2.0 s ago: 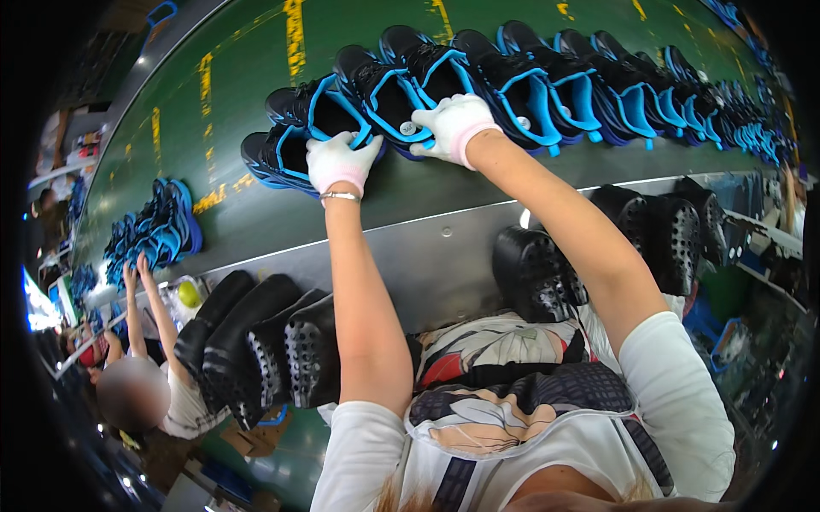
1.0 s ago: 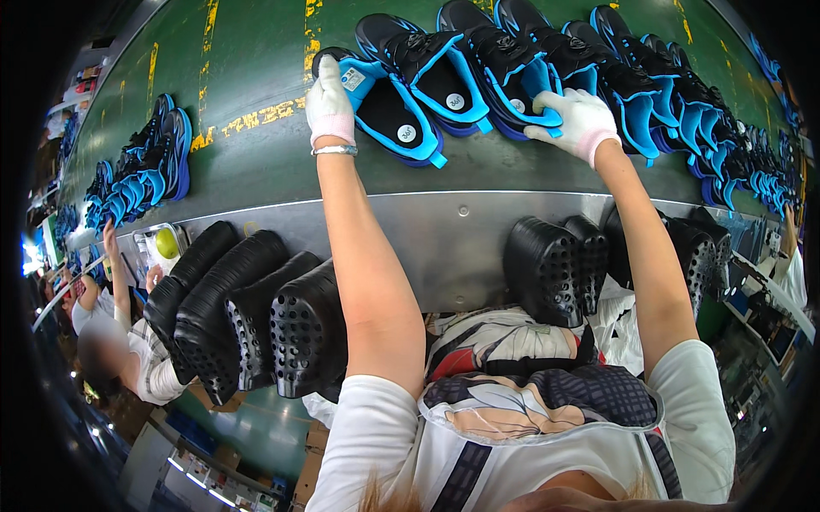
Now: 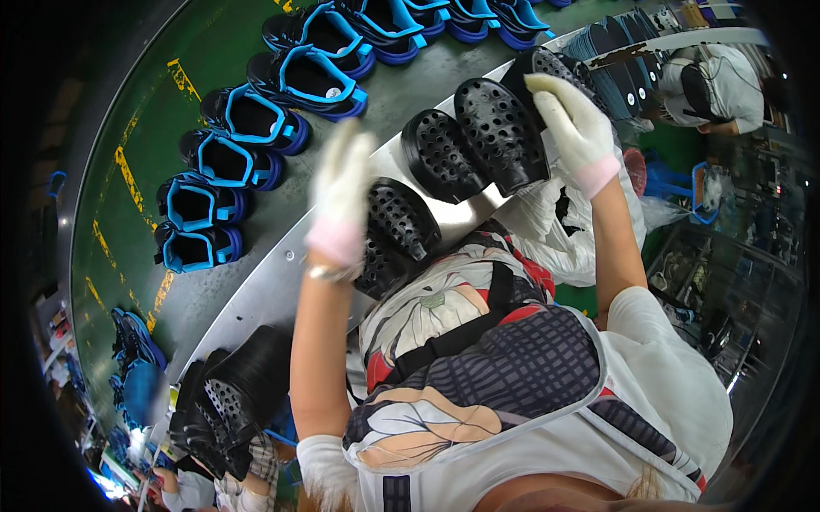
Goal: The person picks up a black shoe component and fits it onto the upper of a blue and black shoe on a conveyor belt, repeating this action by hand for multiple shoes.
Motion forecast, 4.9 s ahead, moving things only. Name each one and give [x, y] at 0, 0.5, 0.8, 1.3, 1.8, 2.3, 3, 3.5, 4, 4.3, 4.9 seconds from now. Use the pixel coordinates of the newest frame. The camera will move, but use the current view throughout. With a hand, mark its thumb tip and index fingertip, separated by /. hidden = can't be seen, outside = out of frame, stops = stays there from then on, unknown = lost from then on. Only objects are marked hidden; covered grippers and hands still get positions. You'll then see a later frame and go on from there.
tall stack of black perforated shoe inserts: [500, 134] [476, 149] [501, 209] [516, 221] [541, 230] [534, 285] [414, 353] [333, 312] [388, 239] [392, 226] [374, 235]
short stack of black perforated shoe inserts: [442, 156] [426, 159] [449, 194] [463, 210] [487, 218] [481, 274] [372, 352] [312, 327] [354, 258] [354, 247] [339, 254]
left hand: [363, 138]/[351, 124] [393, 126]/[415, 141] [419, 146]/[420, 162] [455, 168]/[456, 162] [488, 161]/[475, 169] [475, 236]/[480, 221] [330, 344]/[342, 318] [279, 323]/[296, 298] [315, 228]/[340, 221] [313, 224]/[335, 222] [217, 228]/[201, 232]
right hand: [541, 99]/[533, 83] [516, 118]/[497, 116] [539, 171]/[523, 163] [518, 183]/[505, 178] [547, 183]/[531, 174] [537, 250]/[528, 228] [398, 287]/[378, 271] [325, 236]/[309, 238] [391, 167]/[372, 168] [415, 166]/[406, 165] [267, 174]/[250, 159]

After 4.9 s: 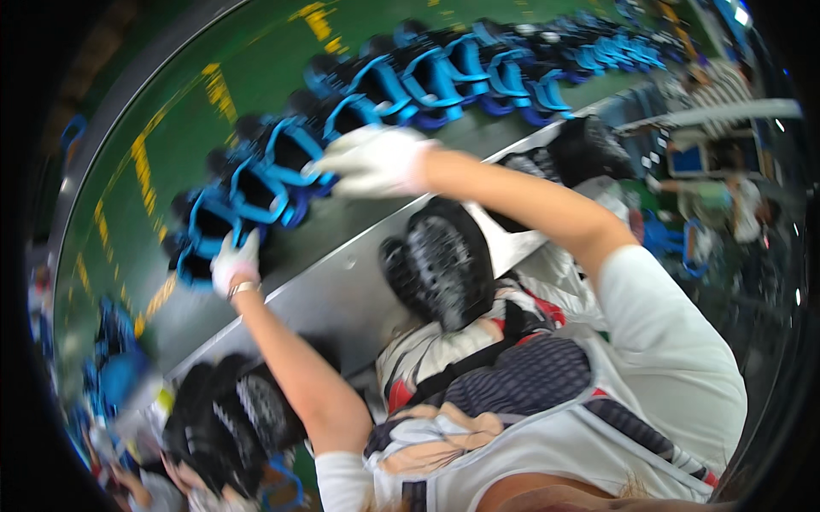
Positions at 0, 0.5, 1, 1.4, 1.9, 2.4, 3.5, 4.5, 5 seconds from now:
black and blue sneaker: [202, 262] [216, 229] [224, 294] [224, 294] [224, 294] [224, 294] [198, 258] [187, 270] [186, 275]
black and blue sneaker: [211, 221] [231, 197] [220, 212] stops
black and blue sneaker: [252, 189] [273, 165] [230, 206] stops
black and blue sneaker: [295, 154] [306, 127] [260, 168] stops
black perforated shoe insert: hidden hidden hidden [390, 278] [389, 297] [306, 304] [203, 260] hidden hidden
left hand: [256, 229]/[232, 228] [277, 214]/[261, 216] [281, 243]/[255, 235] [427, 319]/[414, 292] [421, 340]/[399, 316] [300, 349]/[260, 319] [251, 251]/[235, 254] [227, 266]/[209, 269] [333, 282]/[310, 269]
right hand: [350, 190]/[329, 168] [323, 189]/[305, 187] [350, 224]/[336, 202] [446, 307]/[449, 298] [432, 318]/[429, 306] [373, 323]/[342, 297] [211, 256]/[215, 235] [290, 241]/[291, 225] [505, 312]/[489, 276]

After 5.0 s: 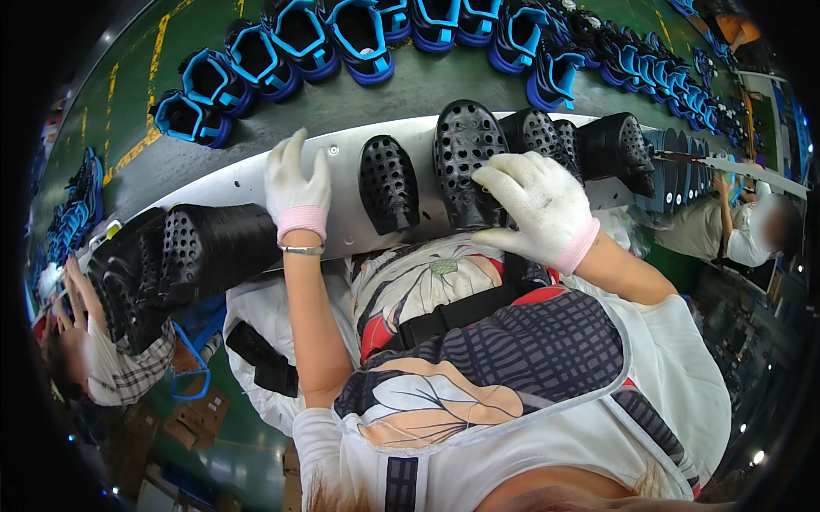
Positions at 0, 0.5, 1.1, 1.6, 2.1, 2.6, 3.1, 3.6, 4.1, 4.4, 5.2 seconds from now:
black and blue sneaker: [217, 83] [217, 83] [217, 83] [203, 77] [212, 84] [205, 88] [197, 88] [193, 91] [169, 112] stops
black and blue sneaker: [263, 60] [263, 60] [263, 60] [263, 60] [263, 60] [263, 60] [263, 60] [263, 60] [263, 60] [206, 67] [266, 71]
black and blue sneaker: [304, 38] [304, 38] [304, 38] [304, 38] [304, 38] [304, 38] [304, 38] [304, 38] [304, 38] [251, 51] [333, 47]
black and blue sneaker: [360, 41] [360, 41] [360, 41] [360, 41] [360, 41] [360, 41] [360, 41] [360, 41] [360, 41] [293, 31] [397, 40]
black and blue sneaker: [392, 18] [392, 18] [392, 18] hidden hidden hidden hidden hidden outside outside [448, 15]
black perforated shoe insert: [470, 164] [474, 173] [242, 109] [207, 89] [199, 91] hidden hidden hidden hidden hidden hidden
left hand: [318, 151]/[302, 133] [340, 137]/[332, 119] [224, 93]/[237, 86] [211, 103]/[203, 103] [238, 88]/[234, 92] [237, 88]/[235, 96] [232, 96]/[233, 100] [230, 91]/[228, 102] [246, 73]/[221, 77] [242, 69]/[217, 75] [340, 59]/[311, 56]
right hand: [487, 235]/[484, 176] [501, 238]/[498, 174] [274, 131]/[301, 88] [209, 87]/[242, 63] [194, 90]/[203, 77] [199, 88]/[196, 86] [196, 83]/[201, 80] [198, 87]/[194, 82] [293, 21]/[312, 7] [322, 39]/[327, 17] [415, 27]/[422, 11]

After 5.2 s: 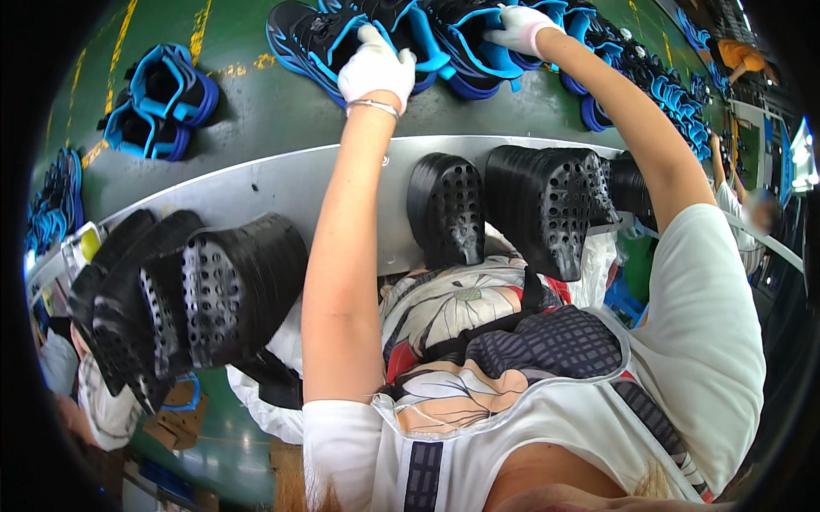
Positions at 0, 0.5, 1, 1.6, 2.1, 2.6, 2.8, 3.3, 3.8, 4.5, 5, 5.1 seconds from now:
black and blue sneaker: [314, 51] [299, 60] [299, 60] [299, 60] [293, 64] [292, 61] [295, 61] [249, 67] [228, 73] stops
black and blue sneaker: [397, 38] [339, 33] stops
black and blue sneaker: [471, 49] [427, 41] stops
black and blue sneaker: [519, 32] [481, 12] outside stops
black perforated shoe insert: [456, 211] [432, 196] [411, 160] [358, 147] [349, 79] hidden hidden hidden hidden hidden hidden hidden
black perforated shoe insert: hidden hidden hidden hidden hidden hidden hidden [573, 210] [548, 221] [555, 210] [521, 170] [468, 157]
left hand: [404, 55]/[367, 43] [453, 260]/[455, 232] [465, 267]/[428, 221] [326, 120]/[348, 98] [348, 118]/[328, 106] [360, 110]/[349, 109] [364, 106]/[355, 108] [273, 98]/[258, 84] [388, 147]/[375, 126] [533, 169]/[530, 148] [497, 118]/[530, 104] [446, 107]/[463, 89]
right hand: [486, 38]/[491, 20] [493, 138]/[480, 106] [470, 195]/[442, 170] [400, 189]/[427, 137] [360, 74]/[403, 55] [313, 81]/[324, 73] [314, 68]/[322, 64] [406, 45]/[414, 42] [561, 285]/[574, 226] [563, 276]/[581, 232] [583, 245]/[585, 170] [542, 226]/[523, 140]

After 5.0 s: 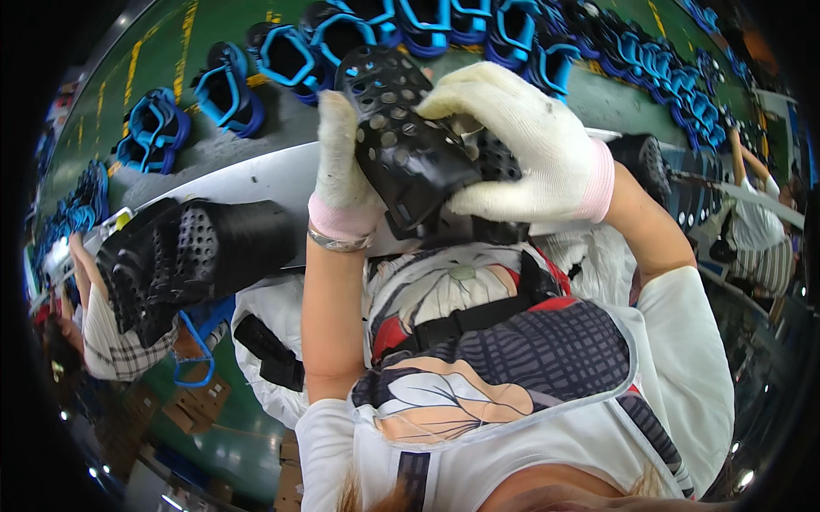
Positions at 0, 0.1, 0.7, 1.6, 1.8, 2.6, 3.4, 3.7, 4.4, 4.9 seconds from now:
black and blue sneaker: [287, 59] [287, 59] [287, 59] [278, 56] [274, 56] [223, 67] [200, 99] stops
black perforated shoe insert: [404, 134] [361, 132] [310, 76] hidden hidden hidden hidden hidden hidden hidden
black perforated shoe insert: hidden hidden hidden hidden hidden [401, 191] [404, 188] [404, 188] [263, 151] [271, 104]
left hand: [326, 93]/[414, 76] [309, 97]/[355, 79] [289, 69]/[298, 61] [330, 84]/[327, 90] [323, 84]/[323, 89] [224, 67]/[219, 66] [427, 237]/[413, 198] [423, 234]/[404, 194] [250, 163]/[270, 97] [268, 79]/[285, 74]
right hand: [466, 196]/[446, 117] [402, 177]/[391, 106] [325, 91]/[355, 70] [286, 66]/[296, 61] [284, 59]/[292, 56] [427, 92]/[424, 73] [451, 133]/[444, 105] [445, 155]/[435, 129] [328, 92]/[313, 108] [307, 128]/[353, 102]

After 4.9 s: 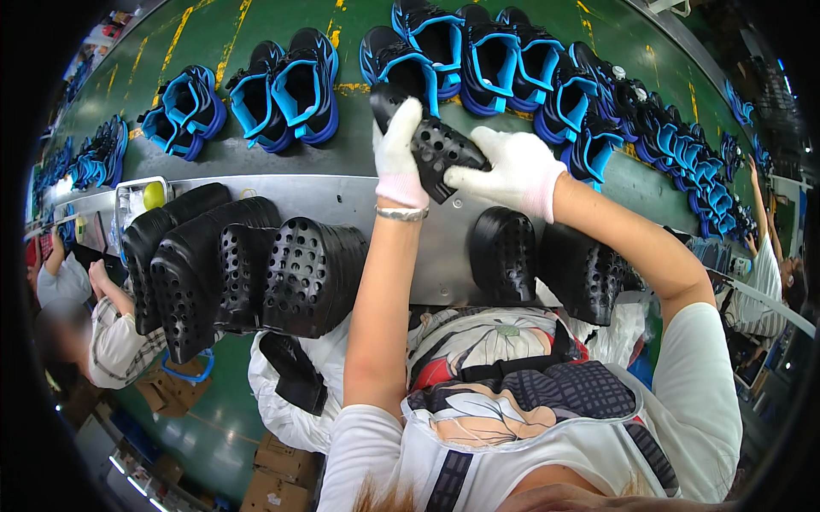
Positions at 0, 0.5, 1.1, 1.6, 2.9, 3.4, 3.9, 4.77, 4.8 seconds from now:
black and blue sneaker: [400, 72] [398, 78] [388, 80] [381, 80] [320, 89] stops
black and blue sneaker: [432, 38] [432, 38] [432, 38] [432, 38] [432, 38] [432, 38] [432, 38] [366, 59] [364, 58]
black perforated shoe insert: [429, 143] [410, 81] [390, 86] hidden hidden hidden hidden hidden hidden
black perforated shoe insert: hidden hidden hidden hidden [593, 268] [539, 234] [435, 99] hidden hidden
left hand: [405, 105]/[419, 106] [433, 137]/[423, 117] [423, 134]/[412, 126] [420, 133]/[416, 134] [482, 220]/[475, 201] [516, 206]/[542, 183] [417, 83]/[428, 83] [398, 103]/[391, 106] [397, 106]/[391, 107]
right hand: [451, 179]/[485, 161] [425, 89]/[460, 85] [409, 93]/[429, 85] [382, 95]/[388, 83] [584, 323]/[602, 283] [579, 290]/[574, 229] [469, 126]/[499, 122] [373, 73]/[380, 70] [371, 77]/[376, 73]

